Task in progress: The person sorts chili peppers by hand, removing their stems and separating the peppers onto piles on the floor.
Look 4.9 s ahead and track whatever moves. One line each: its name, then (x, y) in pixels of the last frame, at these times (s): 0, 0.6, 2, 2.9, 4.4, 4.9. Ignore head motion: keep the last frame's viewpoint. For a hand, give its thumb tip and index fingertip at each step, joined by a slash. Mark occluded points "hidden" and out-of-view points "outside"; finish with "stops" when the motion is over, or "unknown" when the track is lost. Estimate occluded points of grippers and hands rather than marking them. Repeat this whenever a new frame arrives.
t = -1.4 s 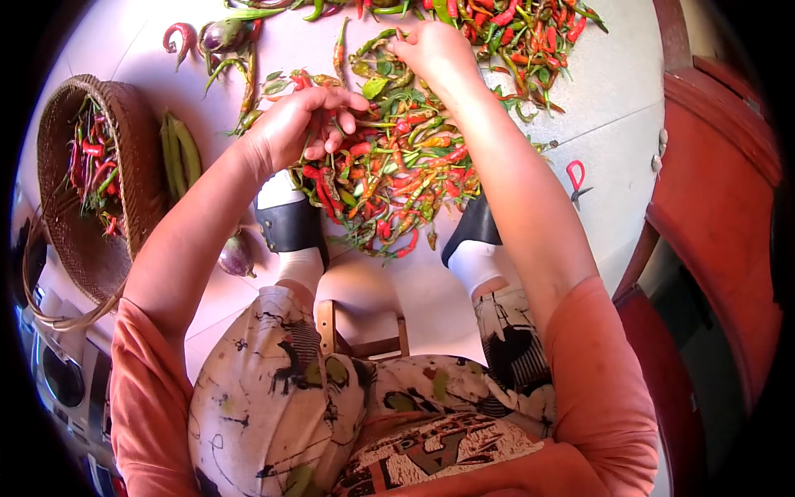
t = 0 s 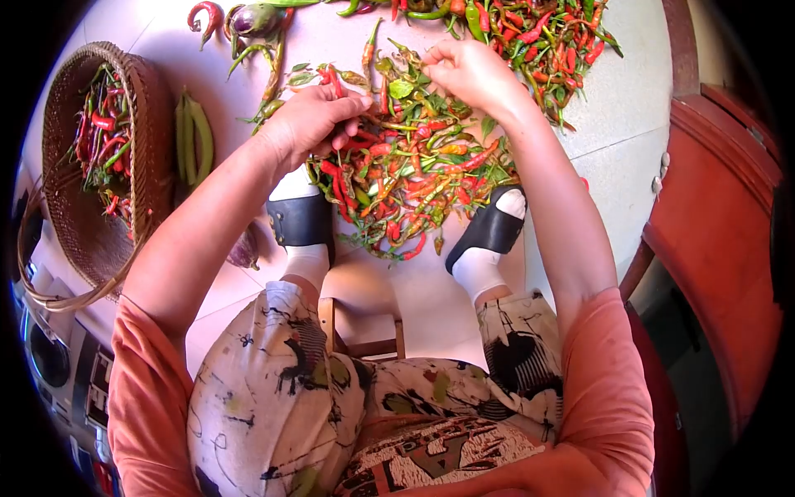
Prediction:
small bunch of red chilies: (337, 89) (316, 154) (120, 110) hidden hidden hidden
pile of chilies and leaves: (391, 168) (391, 168) (396, 162) (411, 195) (397, 193) (397, 193)
bunch of red and green chilies: hidden hidden hidden hidden (477, 128) (451, 105)
left hand: (369, 100)/(368, 116) (317, 108)/(340, 134) (140, 93)/(116, 70) (392, 202)/(423, 182) (476, 88)/(476, 113) (468, 77)/(476, 87)
right hand: (424, 72)/(425, 61) (419, 111)/(418, 110) (462, 123)/(448, 108) (519, 132)/(512, 120) (519, 91)/(519, 78) (507, 91)/(503, 83)

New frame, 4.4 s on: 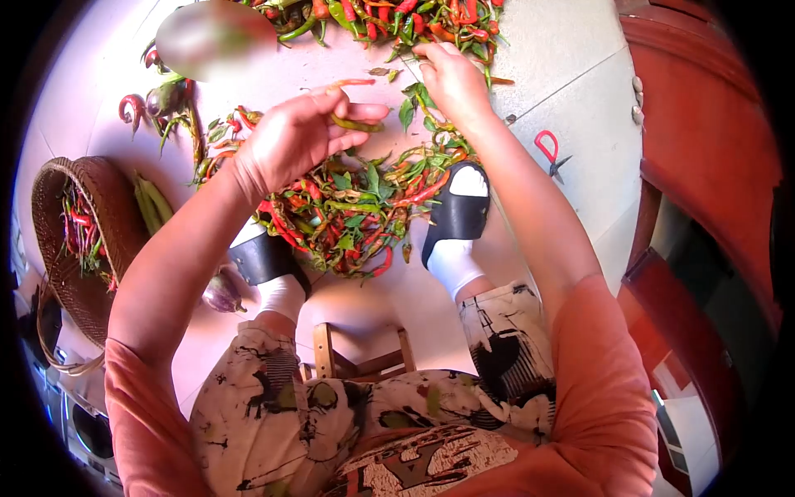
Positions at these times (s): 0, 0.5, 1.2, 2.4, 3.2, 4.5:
bunch of red and green chilies: (354, 123) (324, 111) (354, 122) (352, 146) (334, 124) (340, 122)
curved bright red chili: hidden hidden (450, 71) (452, 71) (386, 104) (370, 129)
left hand: (338, 84)/(346, 108) (330, 76)/(345, 82) (370, 106)/(383, 107) (370, 155)/(376, 153) (356, 106)/(367, 100) (374, 107)/(374, 117)
right hand: (422, 64)/(416, 50) (384, 69)/(381, 63) (463, 80)/(469, 68) (481, 86)/(483, 80) (405, 109)/(387, 118) (478, 90)/(472, 86)

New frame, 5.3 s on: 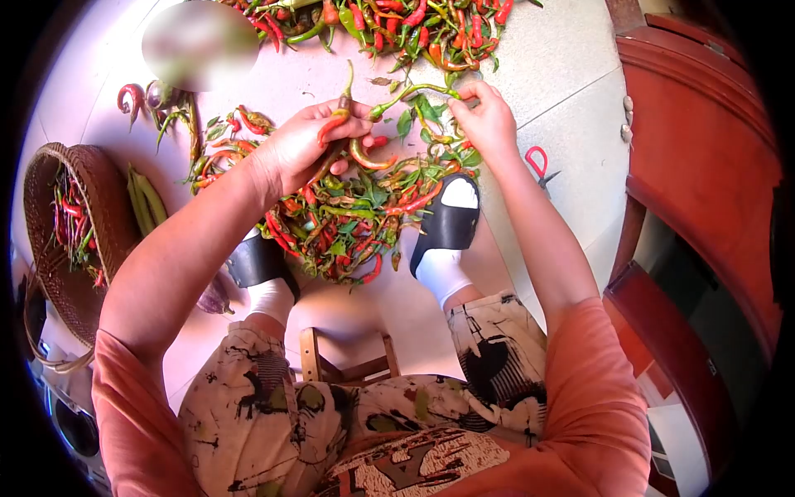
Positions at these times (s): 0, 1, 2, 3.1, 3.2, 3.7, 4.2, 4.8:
curled orange-green chili: (365, 160) (360, 151) (367, 156) (370, 145) (370, 145) (366, 140) hidden hidden
long thin green chili: (414, 91) (350, 143) (350, 153) (352, 144) (350, 146) (345, 147) (345, 159) (334, 149)
slender dark red chili: hidden hidden hidden (471, 57) (469, 57) (478, 96) (364, 137) (353, 119)
right hand: (454, 103)/(466, 98) (436, 63)/(442, 46) (459, 86)/(454, 73) (447, 71)/(459, 82) (445, 71)/(459, 82) (464, 109)/(455, 108) (373, 160)/(373, 180) (445, 94)/(431, 91)

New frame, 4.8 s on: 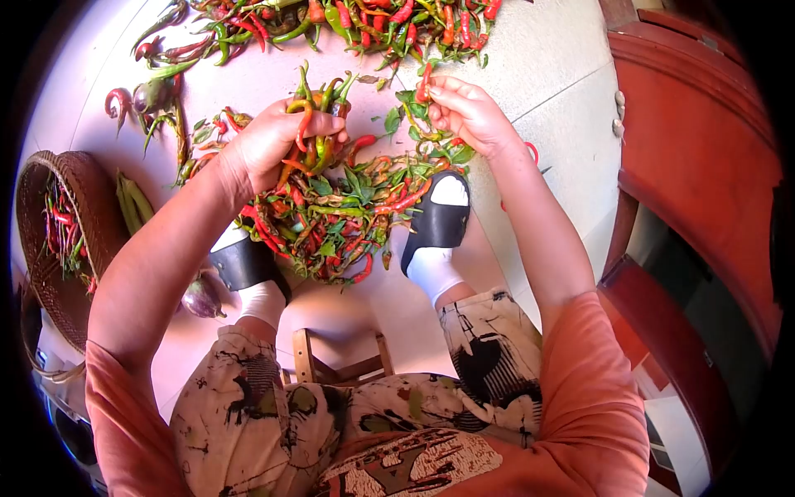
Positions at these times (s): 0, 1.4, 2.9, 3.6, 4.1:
bunch of red and green chilies: (313, 128) (58, 215) hidden hidden hidden
short red chili: (424, 87) (448, 44) hidden hidden hidden
bunch of long orange chilies: hidden (437, 17) (453, 29) (256, 95) (249, 100)
right hand: (433, 90)/(420, 88) (436, 31)/(438, 21) (442, 37)/(428, 34) (462, 9)/(461, 9) (446, 12)/(444, 10)

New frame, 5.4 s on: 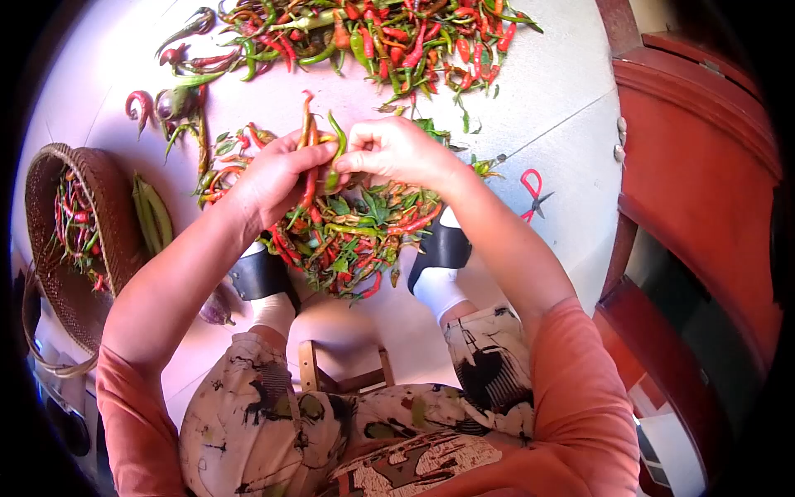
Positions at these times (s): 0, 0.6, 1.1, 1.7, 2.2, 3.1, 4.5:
bunch of long orange chilies: (309, 149) (312, 152) (301, 153) (294, 152) (296, 142) (288, 154) hidden
curved green chili: (338, 147) (347, 143) (336, 143) (328, 132) (322, 123) (310, 127) hidden
red and green chili pair: hidden (415, 54) (429, 61) (337, 131) (343, 124) (331, 131) hidden
left hand: (333, 146)/(343, 143) (334, 154)/(353, 141) (332, 153)/(341, 152) (328, 142)/(335, 132) (336, 150)/(327, 133) (319, 147)/(329, 141) (93, 187)/(75, 152)
right hand: (342, 166)/(354, 164) (413, 63)/(425, 60) (421, 57)/(422, 63) (335, 147)/(320, 136) (353, 131)/(352, 123) (364, 125)/(355, 116) (400, 95)/(415, 77)

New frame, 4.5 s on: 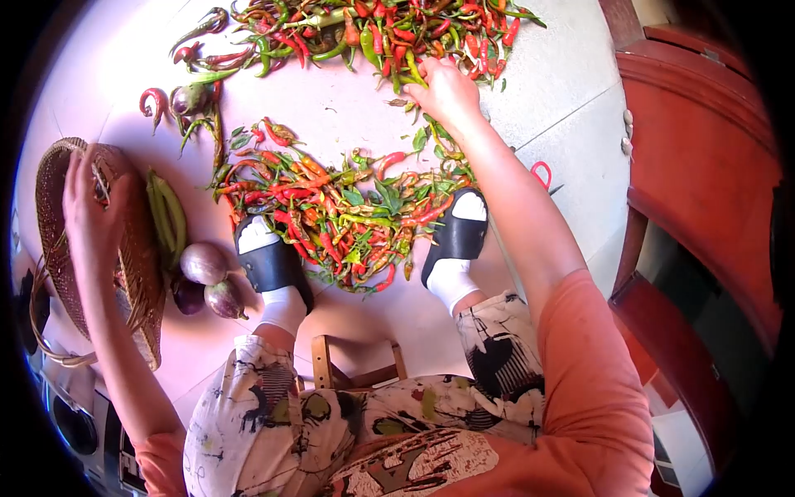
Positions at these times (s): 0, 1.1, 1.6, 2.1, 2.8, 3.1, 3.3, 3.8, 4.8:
long yellow-green chili: (415, 68) (392, 168) stops
olive green chili with stem: hidden (324, 153) (301, 138) (305, 127) (297, 126) (278, 134) stops
withered yellow-green chili: hidden (383, 72) (392, 61) (384, 107) (331, 114) (351, 117) (348, 132) (352, 142) (352, 142)
long red chili with stem: hidden hidden hidden (382, 84) (382, 84) (382, 84) (382, 84) (390, 88) (372, 128)
left hand: (110, 176)/(92, 141) (324, 137)/(337, 138) (313, 139)/(308, 144) (316, 128)/(329, 130) (311, 123)/(323, 120) (294, 131)/(298, 134) stops
right hand: (410, 90)/(424, 72) (414, 152)/(415, 137) (380, 81)/(397, 71) (393, 113)/(378, 105) (351, 140)/(350, 139) (361, 139)/(363, 140) (368, 162)/(374, 158) (395, 68)/(402, 65) (407, 74)/(410, 69)

